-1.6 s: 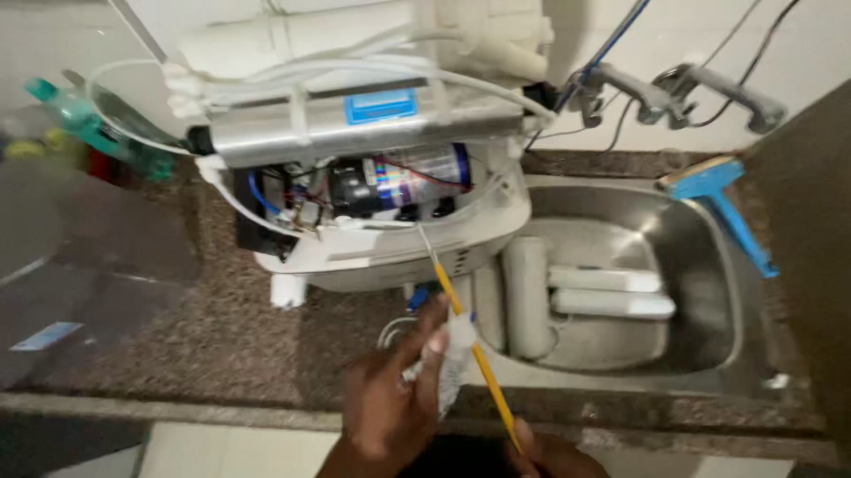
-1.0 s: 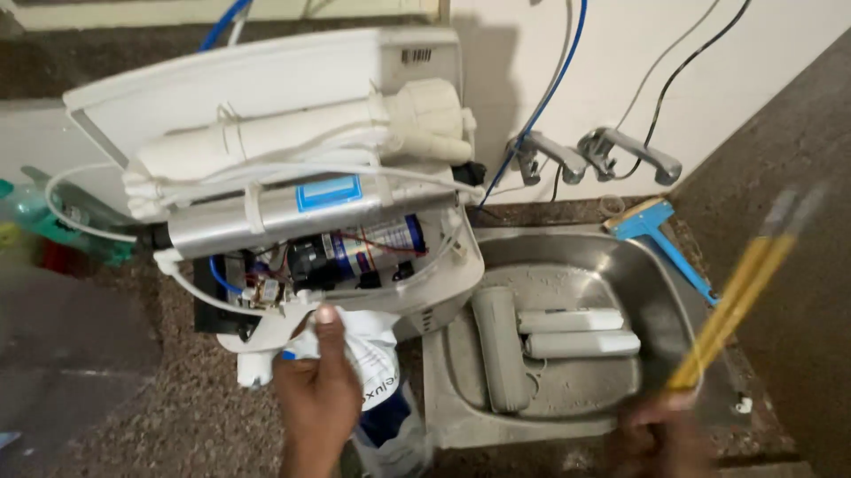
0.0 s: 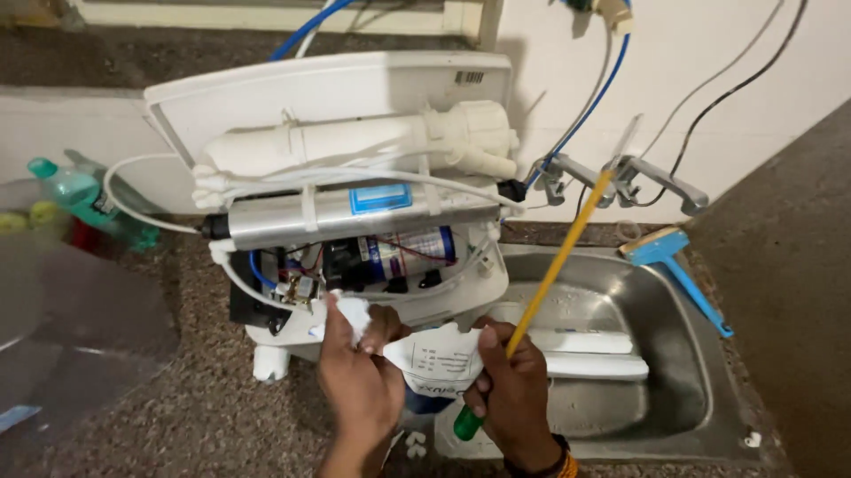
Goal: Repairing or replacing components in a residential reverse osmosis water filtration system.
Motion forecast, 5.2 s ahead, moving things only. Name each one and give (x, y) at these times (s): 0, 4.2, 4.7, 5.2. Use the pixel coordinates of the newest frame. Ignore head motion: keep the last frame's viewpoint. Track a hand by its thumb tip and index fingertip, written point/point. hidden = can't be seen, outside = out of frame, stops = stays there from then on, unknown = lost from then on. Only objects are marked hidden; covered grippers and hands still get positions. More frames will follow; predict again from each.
long yellow screwdriver shaft: (561, 258) (324, 467) (324, 467) hidden
green screwdriver handle: (473, 412) hidden (563, 435) (473, 401)
white and blue filter pouch: (425, 372) (208, 431) stops
white inline filter cartridge: hidden hidden (422, 457) (415, 435)
right hand: (490, 330)/(473, 336) outside/(546, 461) (537, 443)/(532, 401) (457, 418)/(453, 395)

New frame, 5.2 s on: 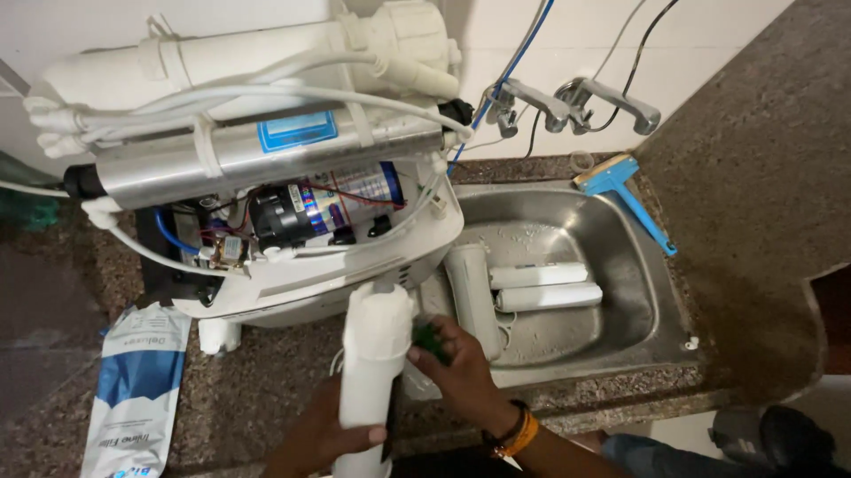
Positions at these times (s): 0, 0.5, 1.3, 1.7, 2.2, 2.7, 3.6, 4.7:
green screwdriver handle: (429, 340) (560, 333) (475, 335) (506, 358) (489, 382) (488, 382) (471, 365) (337, 361)
white inline filter cartridge: (371, 378) (431, 342) (404, 381) (278, 381) (299, 394) (320, 381) (232, 406) (221, 392)
white inline filter cartridge: (219, 335) (219, 335) (219, 335) (219, 335) (219, 335) (219, 335) (219, 335) (192, 337)
left hand: (382, 433)/(384, 381) (423, 405)/(408, 344) (404, 417)/(379, 370) (364, 383)/(342, 373) (322, 386)/(340, 364) (356, 373)/(366, 356) (265, 385)/(286, 396) (170, 367)/(198, 359)
right hand: (413, 358)/(409, 336) (547, 332)/(543, 326) (481, 343)/(489, 341) (488, 361)/(487, 358) (479, 389)/(476, 379) (478, 387)/(476, 367) (461, 374)/(462, 373) (320, 372)/(328, 378)

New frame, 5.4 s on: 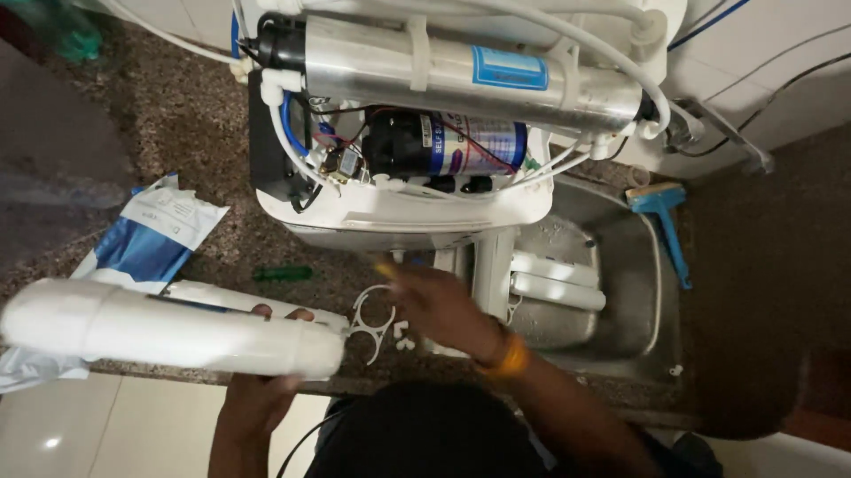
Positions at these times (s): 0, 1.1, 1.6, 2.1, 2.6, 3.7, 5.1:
long yellow screwdriver shaft: (388, 271) (560, 424) (615, 379) (593, 376) (627, 403) (509, 353) (332, 287)
white inline filter cartridge: (173, 332) (368, 314) (361, 323) (441, 322) (458, 320) (285, 251) (269, 226)
left hand: (285, 363)/(275, 307) (452, 295)/(433, 282) (438, 304)/(422, 294) (416, 369)/(397, 331) (401, 358)/(392, 318) (220, 262)/(238, 230) (347, 333)/(287, 295)
right hand: (392, 293)/(380, 259) (512, 349)/(501, 371) (617, 315)/(617, 322) (547, 350)/(535, 329) (545, 352)/(541, 344) (503, 358)/(502, 347) (339, 315)/(337, 286)

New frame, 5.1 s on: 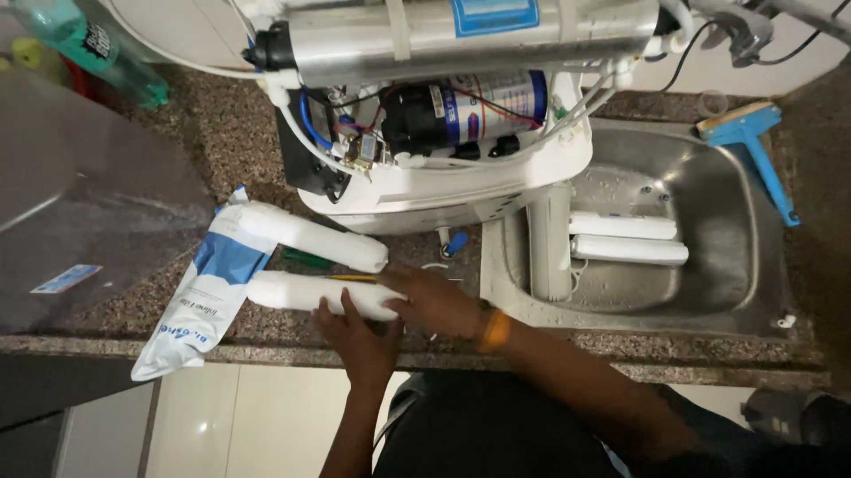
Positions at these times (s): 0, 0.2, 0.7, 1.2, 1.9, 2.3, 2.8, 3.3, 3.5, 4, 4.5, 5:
long yellow screwdriver shaft: (372, 279) (404, 256) stops
blue RO membrane cartridge: hidden hidden hidden (829, 397) (835, 294) (519, 300) (415, 262) (418, 269) stops
left hand: (401, 320)/(342, 291) (398, 317)/(336, 289) (395, 301)/(341, 269) (445, 248)/(419, 204) (368, 170)/(343, 133) (450, 185)/(444, 153) outside outside (689, 1)/outside outside (661, 2)/outside (653, 8)/outside
right hand: (389, 304)/(383, 277) (546, 290)/(523, 267) (749, 356)/(730, 324) (784, 318)/(755, 293) (826, 308)/(779, 272) (553, 329)/(565, 294) (448, 304)/(445, 261) (693, 39)/(669, 28) (659, 22)/outside (640, 15)/(639, 3) (651, 20)/outside (633, 21)/outside

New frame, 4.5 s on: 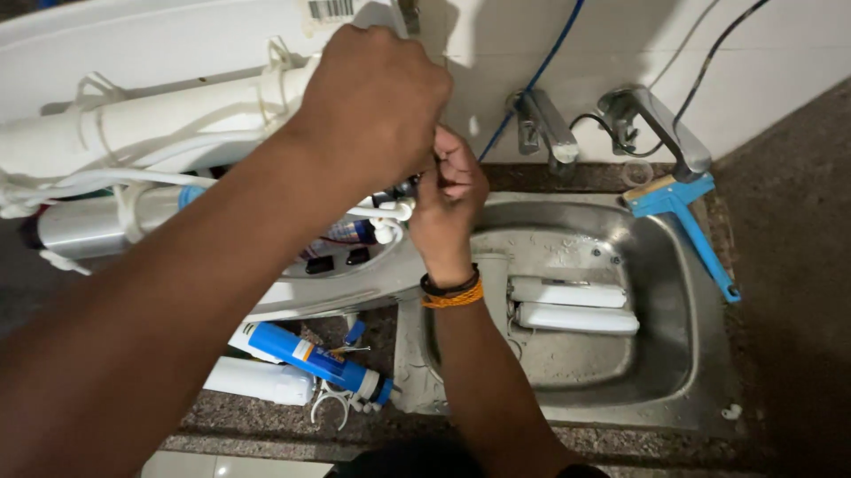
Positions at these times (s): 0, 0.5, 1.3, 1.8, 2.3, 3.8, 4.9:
large white membrane housing: (199, 119) (214, 110) (197, 132) (154, 137) (143, 165) (169, 203) (148, 203)
left hand: (409, 142)/(407, 111) (410, 146)/(399, 122) (416, 140)/(409, 114) (336, 120)/(351, 62) (219, 149)/(143, 64) (261, 272)/(266, 233) (242, 301)/(268, 249)
right hand: (425, 149)/(424, 127) (417, 148)/(419, 119) (417, 153)/(420, 124) (436, 162)/(418, 142) (323, 81)/(312, 92) (270, 270)/(269, 297) (263, 345)/(295, 304)

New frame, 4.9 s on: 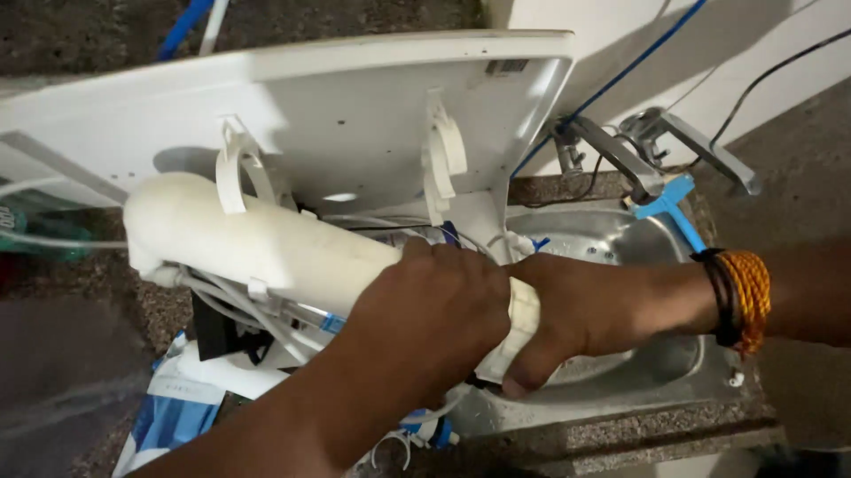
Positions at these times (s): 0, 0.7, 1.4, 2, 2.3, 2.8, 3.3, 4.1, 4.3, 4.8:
large white membrane housing: (332, 272) (300, 257) (342, 293) (329, 284) (333, 292) (334, 290) (356, 285) (360, 284) (345, 279) (341, 301)
left hand: (439, 357)/(461, 301) (447, 328)/(455, 313) (446, 345)/(465, 309) (436, 342)/(429, 288) (438, 345)/(438, 275) (332, 326)/(358, 232) (359, 313)/(373, 259) (359, 298)/(347, 238) (356, 295)/(341, 235) (341, 326)/(349, 258)
right hand: (519, 396)/(494, 351) (496, 398)/(493, 357) (497, 358)/(474, 343) (610, 374)/(542, 277) (482, 353)/(524, 271) (475, 355)/(526, 277) (491, 368)/(543, 274) (518, 361)/(543, 264) (507, 351)/(530, 262) (479, 378)/(513, 281)

